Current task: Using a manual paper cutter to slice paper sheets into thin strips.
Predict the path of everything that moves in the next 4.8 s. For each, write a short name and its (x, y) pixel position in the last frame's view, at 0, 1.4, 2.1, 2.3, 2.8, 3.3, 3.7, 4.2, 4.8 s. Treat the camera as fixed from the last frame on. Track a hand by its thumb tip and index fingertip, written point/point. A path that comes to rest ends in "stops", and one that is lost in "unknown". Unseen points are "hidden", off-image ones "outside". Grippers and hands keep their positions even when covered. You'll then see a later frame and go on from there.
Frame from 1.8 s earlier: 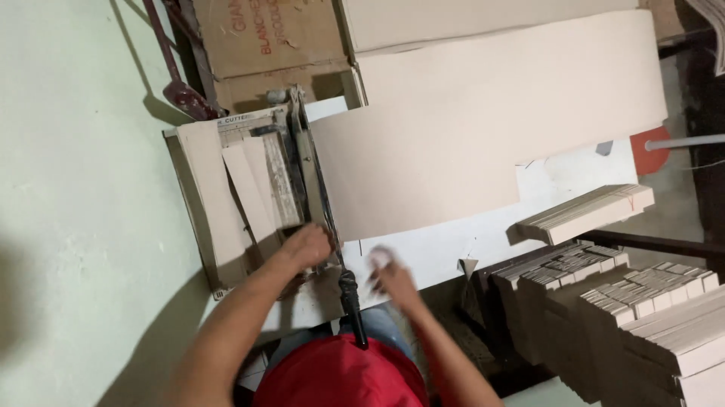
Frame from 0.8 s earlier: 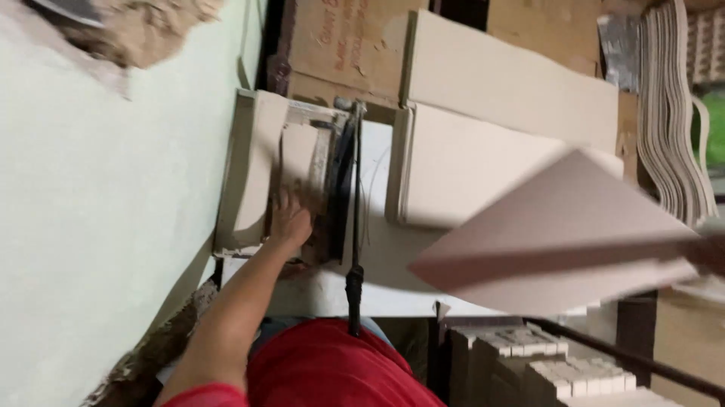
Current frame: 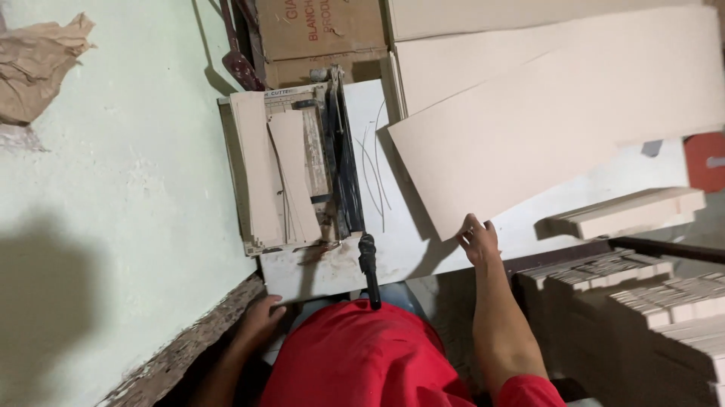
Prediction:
paper cutter blade arm with black handle: (358, 203) (358, 203) (358, 203) (358, 203) (350, 175) (356, 184) (356, 181) (357, 195) (357, 195)
large beige paper sheet: (504, 145) (436, 151) (430, 148) (430, 148) (431, 150) (436, 146) (436, 146) (436, 146) (442, 150)
thin beige paper strip: hidden hidden hidden hidden hidden (337, 161) (342, 162) (347, 178) (295, 179)
left hand: (284, 307)/(281, 297) (336, 224)/(335, 212) (343, 205)/(337, 169) (341, 203)/(336, 165) (337, 197)/(337, 165) (334, 184)/(336, 159) (339, 202)/(336, 164) (332, 191)/(334, 184) (302, 218)/(309, 210)
right hand: (465, 220)/(484, 221) (378, 220)/(379, 226) (376, 217)/(375, 223) (374, 217)/(376, 228) (350, 266)/(366, 231) (363, 261)/(371, 232) (367, 264)/(368, 232) (377, 227)/(377, 217) (372, 233)/(373, 226)

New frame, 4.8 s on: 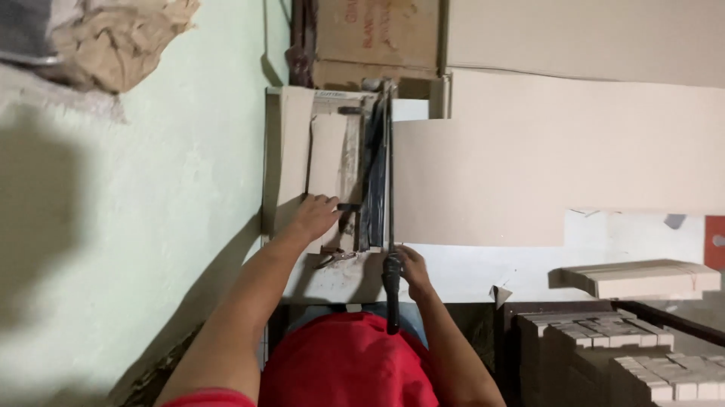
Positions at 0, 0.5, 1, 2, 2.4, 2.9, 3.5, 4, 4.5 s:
paper cutter blade arm with black handle: (391, 215) (391, 215) (391, 215) (391, 215) (391, 215) (391, 215) (391, 215) (384, 188) (387, 212)
large beige paper sheet: (478, 182) (477, 176) (477, 176) (479, 180) (463, 197) (463, 174) (458, 170) (466, 169) (466, 169)
thin beige paper strip: hidden hidden hidden hidden hidden hidden hidden (376, 163) (367, 180)
left hand: (326, 220)/(334, 214) (357, 235)/(354, 230) (341, 269)/(344, 258) (339, 244)/(346, 218) (335, 220)/(345, 194) (370, 206)/(369, 179) (367, 214)/(367, 172) (367, 216)/(371, 172) (369, 227)/(359, 238)
right hand: (392, 250)/(392, 243) (406, 162)/(403, 157) (408, 167)/(402, 168) (459, 230)/(459, 240) (439, 251)/(441, 258) (433, 229)/(433, 232) (405, 234)/(407, 240) (375, 274)/(391, 249) (421, 244)/(413, 245)

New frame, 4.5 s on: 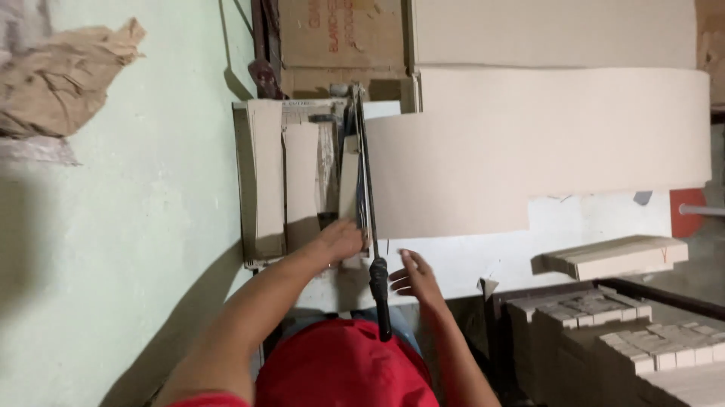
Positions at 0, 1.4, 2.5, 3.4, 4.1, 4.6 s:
paper cutter blade arm with black handle: (373, 220) (373, 220) (373, 220) (373, 220) (367, 204) (365, 202)
large beige paper sheet: (447, 173) (435, 174) (443, 174) (433, 174) stops
thin beige paper strip: hidden hidden (333, 186) (304, 176) stops
left hand: (356, 237)/(347, 249) (355, 229)/(351, 184) (347, 245)/(341, 251) (361, 223)/(357, 186) (348, 227)/(354, 182) (355, 225)/(353, 182)
right hand: (408, 251)/(401, 252) (398, 247)/(397, 248) (410, 251)/(407, 253) (409, 236)/(407, 240) (366, 288)/(379, 259) (368, 288)/(378, 255)

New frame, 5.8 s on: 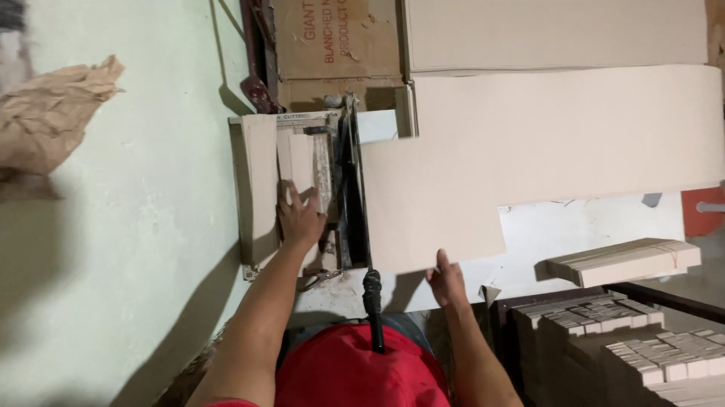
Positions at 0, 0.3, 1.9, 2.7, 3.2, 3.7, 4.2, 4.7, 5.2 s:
paper cutter blade arm with black handle: (366, 232) (366, 232) (366, 232) (366, 232) (366, 232) (366, 232) (366, 232) (365, 218) (365, 209)
large beige paper sheet: (432, 201) (417, 202) (421, 184) (406, 200) (405, 188) (405, 181) (405, 183) (406, 185) (415, 182)
thin beige paper strip: hidden hidden (352, 195) (303, 191) stops
left hand: (323, 215)/(315, 191) (318, 210)/(310, 189) (351, 245)/(344, 250) (344, 233)/(348, 206) (353, 239)/(343, 199) (353, 237)/(339, 203) (354, 238)/(350, 193) stops
right hand: (438, 249)/(438, 259) (412, 256)/(410, 265) (383, 275)/(386, 264) (413, 255)/(412, 261) (387, 256)/(387, 264) (419, 243)/(429, 249) (422, 239)/(423, 246) (360, 303)/(379, 272) (370, 300)/(379, 268)

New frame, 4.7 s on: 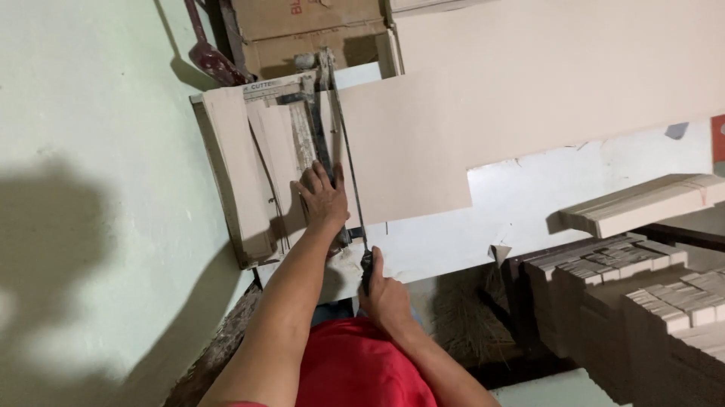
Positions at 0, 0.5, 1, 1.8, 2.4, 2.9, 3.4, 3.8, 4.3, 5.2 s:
paper cutter blade arm with black handle: (356, 192) (356, 180) (361, 208) (361, 208) (361, 208) (357, 190) (360, 206) stops
large beige paper sheet: (398, 148) (407, 144) (407, 144) (390, 151) (386, 151) (398, 149) (398, 149) (383, 171) (378, 151) (390, 152)
thin beige paper strip: hidden (341, 156) (340, 164) (285, 174) (281, 172) (281, 172) hidden hidden hidden hidden
thin beige paper strip: hidden hidden hidden hidden hidden (338, 156) (297, 177) (279, 184) stops
left hand: (346, 213)/(335, 167) (346, 215)/(335, 166) (339, 196)/(329, 210) (319, 205)/(309, 181) (348, 205)/(327, 174) (348, 204)/(336, 158) (327, 232)/(325, 229) (316, 222)/(316, 201) (345, 209)/(327, 180) (345, 187)/(353, 184)
right hand: (361, 284)/(377, 249) (373, 275)/(378, 241) (399, 238)/(398, 233) (413, 212)/(408, 218) (384, 243)/(388, 233) (367, 276)/(379, 243) (412, 212)/(423, 215) (407, 227)/(408, 236) (385, 227)/(387, 240) (383, 264)/(384, 246)

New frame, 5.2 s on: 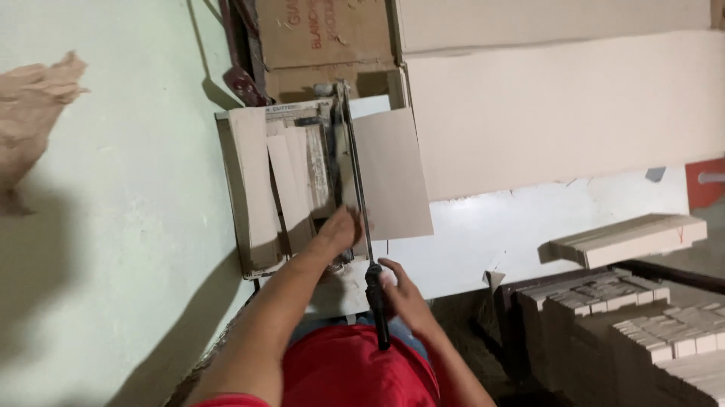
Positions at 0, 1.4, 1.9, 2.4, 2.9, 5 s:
large beige paper sheet: (393, 174) (374, 179) stops
thin beige paper strip: (349, 181) (293, 192) (299, 197) (298, 194) stops
left hand: (349, 204)/(356, 202) (318, 242)/(318, 233) (310, 199)/(307, 181) (308, 192)/(310, 174) (301, 187)/(295, 158) (344, 209)/(356, 204)
right hand: (382, 274)/(383, 260) (411, 221)/(414, 208) (409, 221)/(413, 207) (409, 219)/(414, 207) (408, 218)/(413, 206) (377, 257)/(381, 251)

